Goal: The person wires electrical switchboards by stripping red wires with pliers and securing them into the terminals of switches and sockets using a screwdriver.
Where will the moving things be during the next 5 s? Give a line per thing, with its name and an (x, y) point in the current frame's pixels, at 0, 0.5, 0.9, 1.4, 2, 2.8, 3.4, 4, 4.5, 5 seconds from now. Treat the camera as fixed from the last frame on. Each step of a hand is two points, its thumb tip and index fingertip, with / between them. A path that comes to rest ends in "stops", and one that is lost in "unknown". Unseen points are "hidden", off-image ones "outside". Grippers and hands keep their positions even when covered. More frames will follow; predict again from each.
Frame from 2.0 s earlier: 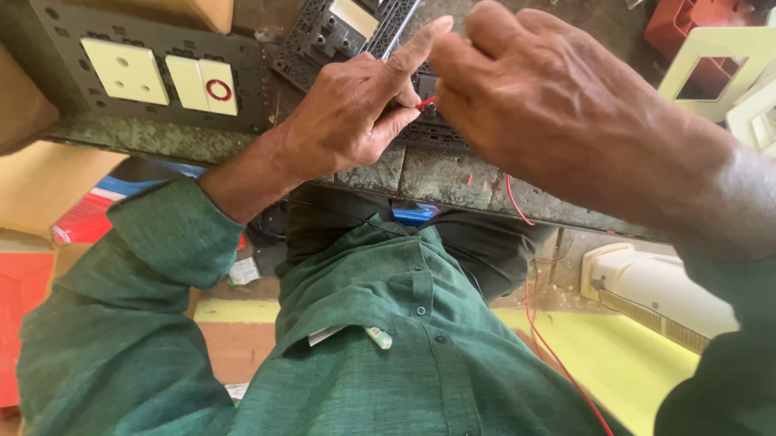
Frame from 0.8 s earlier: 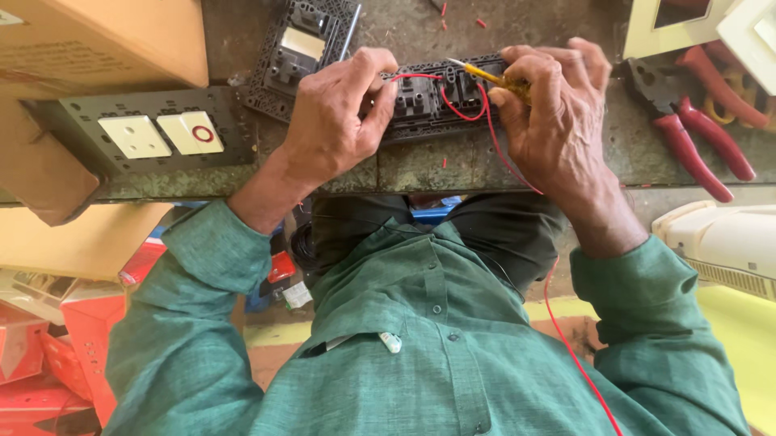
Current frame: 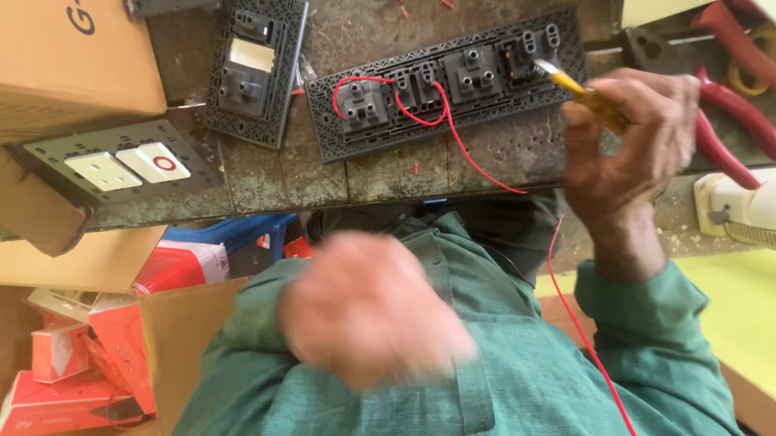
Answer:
yellow tester screwdriver: (584, 94) (592, 112) (588, 116) (593, 131) (623, 127) stops
red-handled pliers: (709, 109) (709, 109) (709, 109) (709, 109) (693, 99) (735, 221) (596, 263) (541, 232) (533, 236) (524, 234)
long red wire: (582, 337) (605, 313) (499, 187) (461, 196) (501, 197) (556, 223) (552, 201) (561, 197) (549, 198) (518, 181)
left hand: (394, 343)/(406, 347) outside (437, 184)/(449, 185) (392, 144)/(402, 134) (403, 206)/(414, 190) (498, 246)/(501, 236) (522, 215)/(530, 210) (522, 215)/(527, 208) (513, 219)/(520, 214) (502, 225)/(504, 217)
right hand: (566, 105)/(607, 87) (600, 130)/(604, 114) (609, 119)/(614, 104) (596, 135)/(617, 119) (714, 128)/(768, 101) outside/(757, 194) (580, 293)/(564, 241) (526, 262)/(534, 229) (524, 253)/(549, 216) (515, 260)/(532, 217)

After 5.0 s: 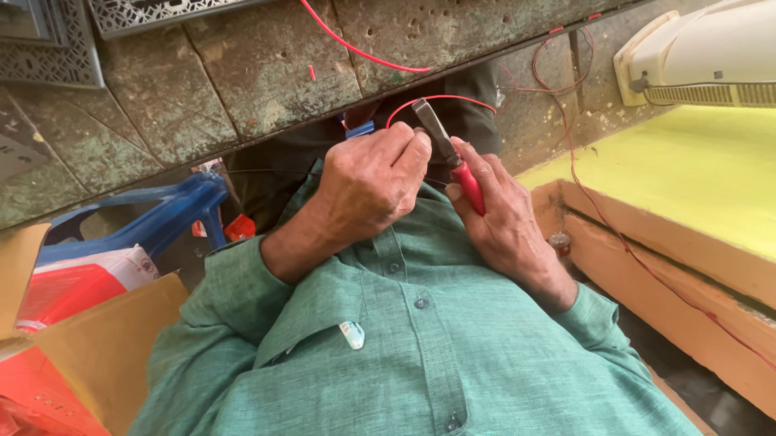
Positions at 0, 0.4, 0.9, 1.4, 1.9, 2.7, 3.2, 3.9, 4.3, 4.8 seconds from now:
yellow tester screwdriver: outside outside outside outside outside (473, 224) (506, 125) (495, 197) (499, 185) (486, 201)
red-handled pliers: (451, 159) (450, 161) (443, 180) outside outside stops
long red wire: (436, 98) (442, 97) (466, 126) (439, 118) (453, 114) (422, 121) (424, 125) (437, 125) stops
left hand: (422, 154)/(421, 145) (423, 153)/(422, 149) (409, 172)/(413, 177) (411, 188)/(410, 174) (397, 158)/(398, 137) (411, 147)/(402, 149) (426, 178)/(431, 168) (431, 171)/(429, 156) stops
right hand: (450, 190)/(457, 137) (450, 187)/(457, 141) (447, 219)/(442, 212) (612, 10)/outside outside (441, 146)/(426, 134) (455, 141)/(454, 167) (451, 153)/(452, 148) (459, 154)/(469, 163) (441, 153)/(447, 148)

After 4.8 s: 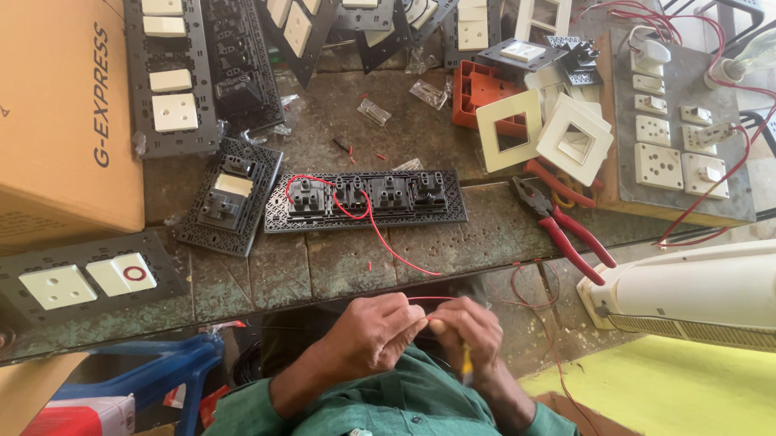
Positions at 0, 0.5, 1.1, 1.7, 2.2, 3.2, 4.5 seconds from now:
yellow tester screwdriver: (466, 361) (458, 369) (478, 318) (450, 367) (472, 326) (450, 361) (443, 364)
right hand: (431, 319)/(435, 315) (430, 321)/(445, 309) (448, 306)/(444, 328) (429, 314)/(430, 305) (444, 304)/(442, 325) (433, 306)/(437, 301) (433, 322)/(427, 307)

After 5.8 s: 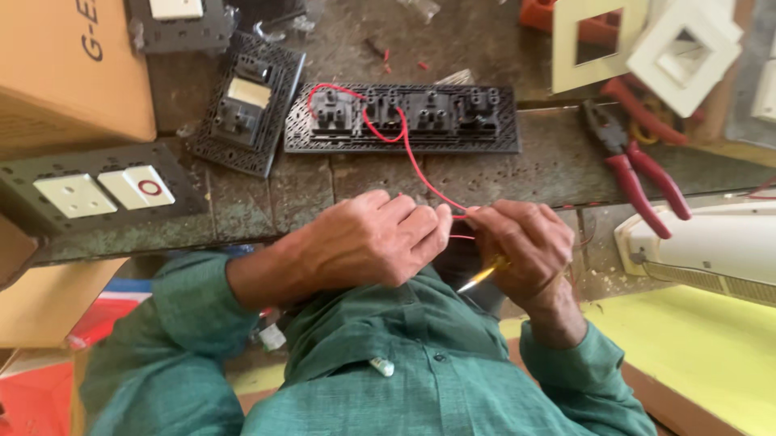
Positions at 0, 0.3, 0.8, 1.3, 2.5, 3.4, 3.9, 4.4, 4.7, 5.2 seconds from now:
yellow tester screwdriver: (490, 270) (518, 264) (526, 132) (552, 141) (512, 149) (474, 155) (482, 151) (459, 162) (463, 154) (482, 156)
long red wire: (458, 236) (453, 236) (435, 238) (431, 244) (403, 244) (395, 253) (399, 255) (401, 257) (402, 243) (437, 248)
left hand: (422, 240)/(438, 212) (422, 227)/(439, 207) (418, 166)/(424, 150) (417, 143)/(415, 131) (424, 167)/(418, 153) (418, 172)/(411, 159) (413, 184)/(416, 163) (414, 183)/(414, 167) (415, 164)/(415, 152) (427, 163)/(428, 151)
right hand: (475, 220)/(476, 212) (468, 225)/(477, 212) (529, 157)/(527, 125) (544, 150)/(583, 138) (504, 163)/(545, 105) (469, 159)/(466, 133) (468, 155)/(482, 132) (462, 174)/(457, 153) (475, 178)/(460, 146) (483, 178)/(468, 136)

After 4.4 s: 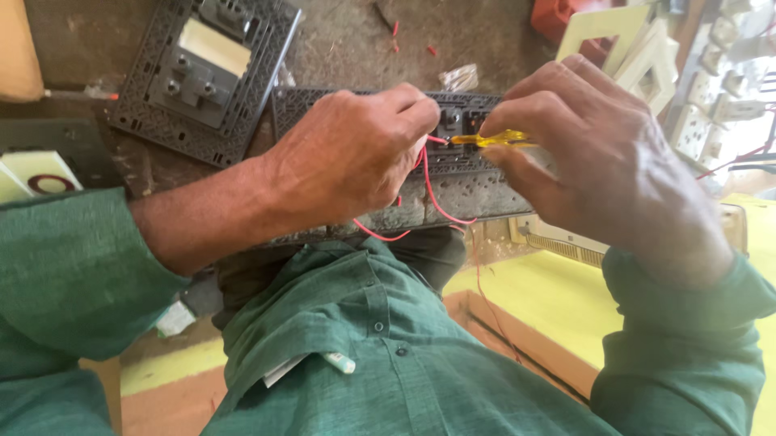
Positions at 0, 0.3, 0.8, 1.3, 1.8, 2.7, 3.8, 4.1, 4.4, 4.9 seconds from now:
yellow tester screwdriver: (497, 139) (502, 130) (529, 137) (534, 138) (517, 162) (491, 197) (580, 209) (573, 298) (569, 297) (566, 284)
long red wire: (386, 237) (399, 226) (437, 234) (441, 237) (437, 239) (435, 228) (404, 226) stops
left hand: (410, 149)/(415, 130) (425, 128)/(430, 113) (440, 129)/(445, 115) (435, 130)/(441, 114) (434, 160)/(444, 145) (441, 116)/(453, 91) (414, 134)/(416, 118) (415, 139)/(422, 114) (422, 137)/(428, 110) (412, 139)/(428, 108)
right hand: (492, 154)/(501, 128) (508, 161)/(505, 119) (520, 163)/(524, 109) (522, 156)/(534, 105) (500, 157)/(524, 85) (510, 122)/(468, 116) (526, 182)/(535, 177) (510, 357)/(527, 378) (507, 393)/(535, 384) (546, 378)/(568, 365)

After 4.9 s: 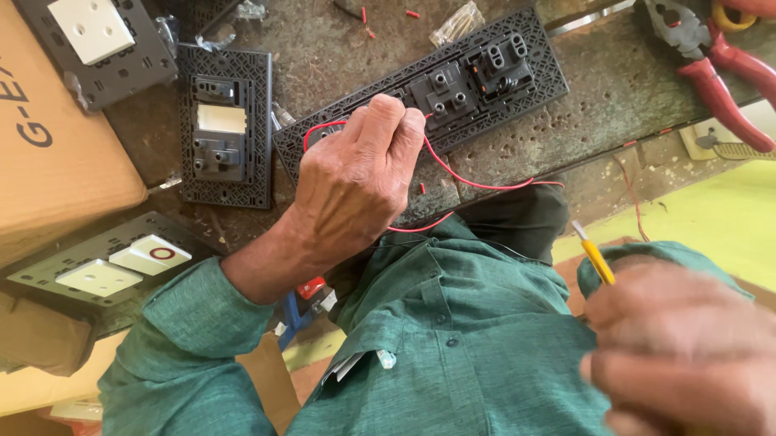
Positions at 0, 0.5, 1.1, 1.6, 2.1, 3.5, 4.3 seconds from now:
yellow tester screwdriver: (600, 264) (622, 140) (508, 80) (459, 100) (450, 93) (442, 101) (462, 87)
long red wire: (422, 229) (415, 232) (406, 232) (406, 230) (405, 228) (425, 228) (428, 219)
left hand: (410, 144)/(410, 111) (408, 151)/(416, 115) (403, 154)/(403, 130) (401, 157)/(403, 126) (400, 160)/(401, 125) (397, 165)/(403, 127) (400, 164)/(403, 132)
right hand: (574, 379)/(616, 361) (659, 104)/(697, 17) (492, 96)/(539, 20) (434, 108)/(434, 43) (437, 116)/(434, 43) (437, 120)/(426, 49) (425, 112)/(442, 36)

